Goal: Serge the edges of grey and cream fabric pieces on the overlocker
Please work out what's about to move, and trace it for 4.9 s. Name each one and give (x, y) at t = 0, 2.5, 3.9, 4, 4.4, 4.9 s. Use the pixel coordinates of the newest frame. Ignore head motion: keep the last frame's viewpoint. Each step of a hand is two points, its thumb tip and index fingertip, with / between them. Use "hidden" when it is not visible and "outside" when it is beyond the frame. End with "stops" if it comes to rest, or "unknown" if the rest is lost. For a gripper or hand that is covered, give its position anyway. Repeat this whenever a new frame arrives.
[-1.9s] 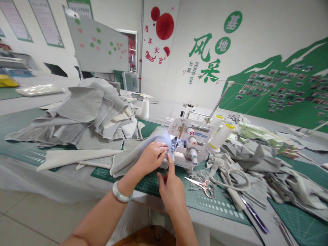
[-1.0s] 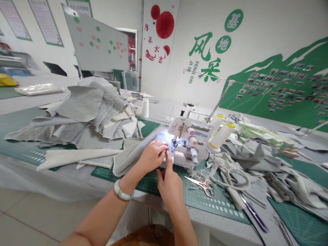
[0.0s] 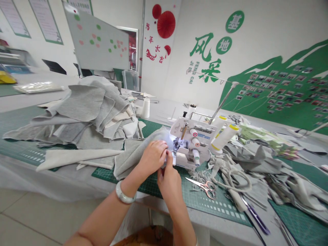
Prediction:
grey fabric piece: (136, 150) (143, 176) (139, 192) (139, 192) (140, 190) (141, 190)
left hand: (166, 150)/(170, 149) (183, 123)/(184, 126) (170, 161)/(174, 160) (170, 160)/(173, 158) (168, 160)/(174, 159) (171, 161)/(172, 155)
right hand: (163, 168)/(168, 153) (168, 170)/(169, 157) (169, 175)/(168, 164) (170, 175)/(169, 164) (170, 171)/(170, 165) (176, 170)/(177, 163)

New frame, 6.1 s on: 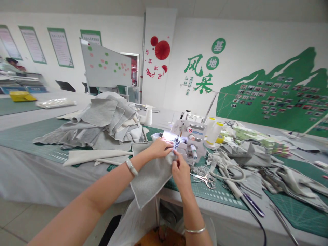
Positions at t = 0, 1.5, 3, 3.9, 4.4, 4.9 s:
grey fabric piece: (151, 176) (151, 168) (153, 182) (153, 183) (152, 182) (153, 179)
right hand: (176, 161)/(173, 151) (175, 162)/(175, 151) (174, 166)/(173, 155) (174, 168)/(175, 154) (174, 166)/(175, 154) (174, 163)/(173, 152)

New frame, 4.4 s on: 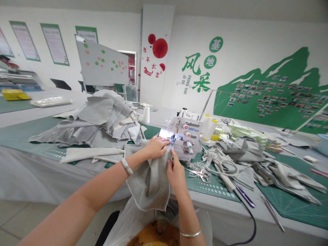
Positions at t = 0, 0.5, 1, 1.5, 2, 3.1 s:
grey fabric piece: (149, 178) (149, 175) (151, 175) (152, 172) (154, 169) (155, 164)
right hand: (170, 161)/(171, 150) (170, 159)/(170, 149) (170, 157)/(169, 147) (170, 156)/(170, 146) stops

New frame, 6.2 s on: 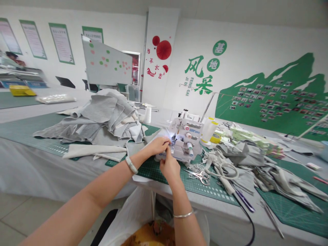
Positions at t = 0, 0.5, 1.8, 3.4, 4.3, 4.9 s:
grey fabric piece: (155, 138) (156, 137) (157, 137) (148, 163) (149, 165) (148, 169)
left hand: (167, 143)/(171, 145) (165, 144)/(170, 145) (164, 143)/(165, 144) (181, 122)/(178, 124) (177, 116)/(177, 119) (168, 147)/(172, 147)

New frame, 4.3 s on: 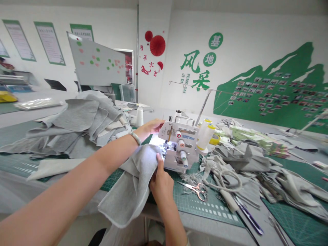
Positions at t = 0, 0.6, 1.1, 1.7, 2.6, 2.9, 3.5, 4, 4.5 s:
grey fabric piece: (133, 183) (131, 191) (131, 194) (131, 193) (132, 194) (132, 194) (135, 187) stops
left hand: (168, 120)/(168, 124) (156, 160)/(162, 159) (158, 165)/(164, 162) (159, 161)/(163, 155) (157, 169)/(162, 159) (157, 169)/(162, 158) (155, 147)/(157, 148) (172, 125)/(170, 128) (163, 126)/(163, 130)
right hand: (157, 175)/(159, 155) (157, 175)/(157, 160) (159, 175)/(159, 163) (161, 173)/(161, 160) (161, 172)/(161, 158) (161, 172)/(162, 158) (162, 175)/(161, 160) stops

